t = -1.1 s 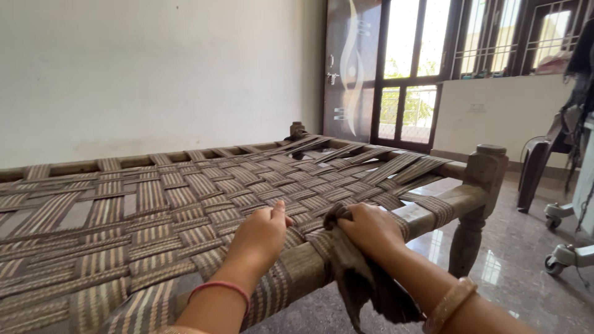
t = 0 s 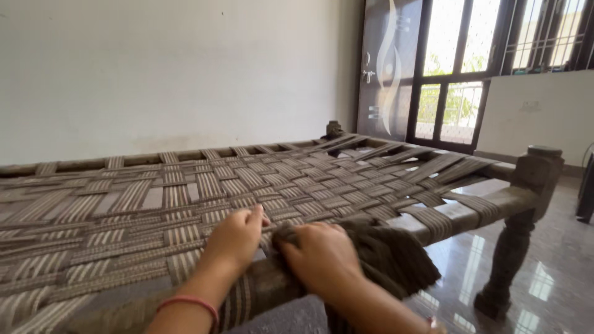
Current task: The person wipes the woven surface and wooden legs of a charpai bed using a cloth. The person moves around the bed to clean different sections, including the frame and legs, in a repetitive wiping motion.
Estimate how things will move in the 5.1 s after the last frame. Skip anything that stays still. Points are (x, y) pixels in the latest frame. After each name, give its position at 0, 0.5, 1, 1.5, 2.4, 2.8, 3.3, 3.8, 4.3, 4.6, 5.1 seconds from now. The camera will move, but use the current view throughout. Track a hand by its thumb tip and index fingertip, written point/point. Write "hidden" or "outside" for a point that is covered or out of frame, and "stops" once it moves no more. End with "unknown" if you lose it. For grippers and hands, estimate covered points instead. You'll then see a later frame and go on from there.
dark brown ribbed cloth: (385, 255) (347, 255) (293, 220) (370, 278) (445, 246) (464, 269) (431, 289) (579, 307) outside (582, 226) (529, 241)
left hand: (258, 208)/(264, 231) (256, 211)/(269, 232) (261, 213)/(251, 249) (283, 238)/(271, 239) (403, 226)/(394, 227) (389, 198)/(381, 202) (400, 193)/(391, 202) (442, 227)/(414, 228) (484, 249)/(437, 224) (488, 252)/(462, 216) (491, 235)/(472, 221)
right hand: (287, 245)/(294, 247) (370, 301)/(341, 298) (288, 261)/(283, 255) (387, 300)/(373, 294) (412, 225)/(410, 222) (428, 225)/(428, 215) (423, 257)/(414, 236) outside/(576, 233) outside (562, 162)/(558, 168) (511, 214)/(490, 198)

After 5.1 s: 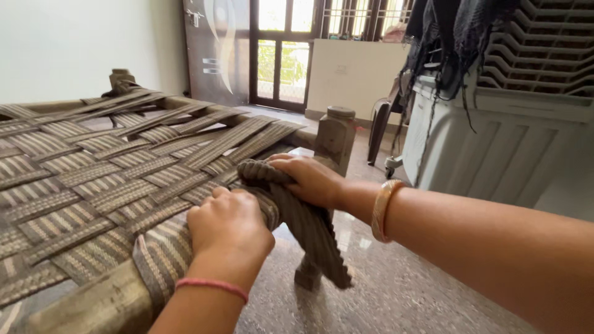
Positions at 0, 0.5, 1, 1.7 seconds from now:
dark brown ribbed cloth: (299, 215) (308, 174) (273, 194) (276, 169)
left hand: (252, 225)/(235, 207) (247, 227)/(232, 208) (261, 215)/(222, 198) (197, 127)/(186, 153)
right hand: (283, 186)/(262, 168) (292, 144)/(292, 145) (261, 173)/(267, 170) (274, 137)/(275, 134)

